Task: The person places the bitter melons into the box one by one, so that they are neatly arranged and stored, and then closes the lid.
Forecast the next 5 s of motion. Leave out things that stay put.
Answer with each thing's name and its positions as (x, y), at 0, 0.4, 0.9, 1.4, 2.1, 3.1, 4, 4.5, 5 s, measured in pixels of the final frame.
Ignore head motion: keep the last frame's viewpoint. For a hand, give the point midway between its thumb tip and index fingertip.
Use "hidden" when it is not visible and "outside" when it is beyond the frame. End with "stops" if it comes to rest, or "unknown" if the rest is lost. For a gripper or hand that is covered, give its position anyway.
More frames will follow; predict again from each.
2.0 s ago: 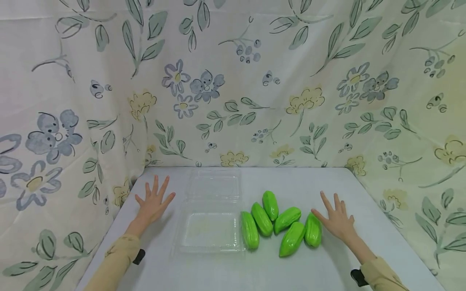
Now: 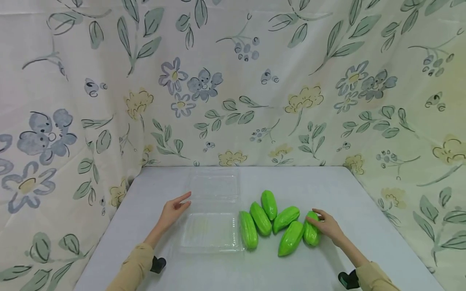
green bitter melon: (312, 229) (312, 228) (312, 228) (312, 229) (314, 226) (302, 215) (284, 215) (270, 218) (253, 217)
right hand: (311, 216) (311, 216) (311, 216) (311, 216) (316, 213) (303, 201) (286, 201) (272, 203) (256, 203)

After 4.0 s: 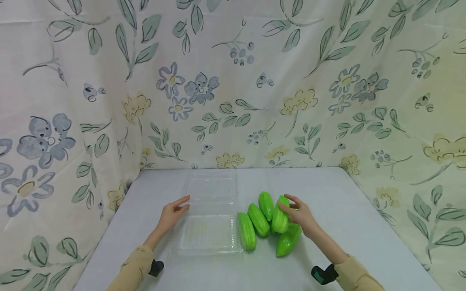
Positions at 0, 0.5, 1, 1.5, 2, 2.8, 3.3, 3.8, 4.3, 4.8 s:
green bitter melon: (281, 215) (267, 218) (251, 218) (239, 218) (224, 221) (209, 223) (201, 226) (193, 230) (191, 230) (189, 231)
right hand: (282, 201) (269, 204) (253, 204) (241, 204) (225, 208) (211, 210) (203, 212) (191, 217) stops

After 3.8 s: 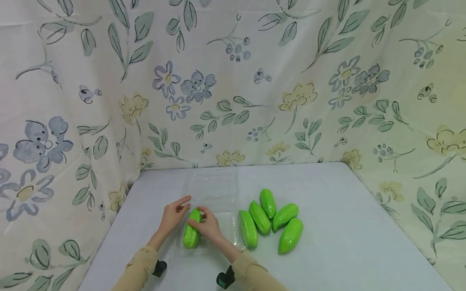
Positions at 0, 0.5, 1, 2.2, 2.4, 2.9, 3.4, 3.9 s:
right hand: (192, 216) (189, 216) (188, 216) (188, 225) (188, 225) (189, 225) (191, 223) (196, 217)

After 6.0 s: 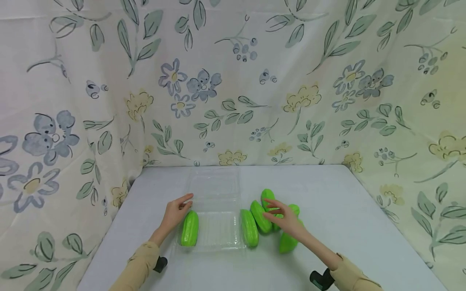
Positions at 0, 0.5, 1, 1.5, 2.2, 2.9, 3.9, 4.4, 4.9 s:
green bitter melon: (290, 239) (290, 239) (290, 239) (290, 236) (291, 236) (291, 236) (293, 235) (293, 229) (292, 227)
right hand: (264, 208) (289, 205) (299, 215) (294, 223) (294, 224) (294, 224) (299, 222) (300, 217) (300, 216)

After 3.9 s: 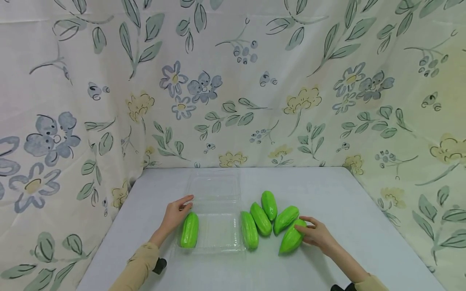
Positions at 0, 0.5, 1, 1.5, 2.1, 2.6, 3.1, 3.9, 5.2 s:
green bitter melon: (293, 237) (293, 231) (292, 229) (292, 227) (283, 221) (270, 219) (259, 219) (239, 221) (222, 222)
right hand: (299, 224) (300, 219) (300, 218) (300, 216) (291, 209) (276, 207) (265, 207) (245, 208) (228, 209)

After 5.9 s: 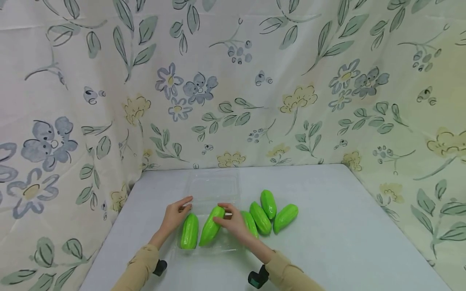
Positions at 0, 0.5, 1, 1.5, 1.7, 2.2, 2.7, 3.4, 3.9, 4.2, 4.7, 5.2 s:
right hand: (215, 213) (211, 214) (208, 217) stops

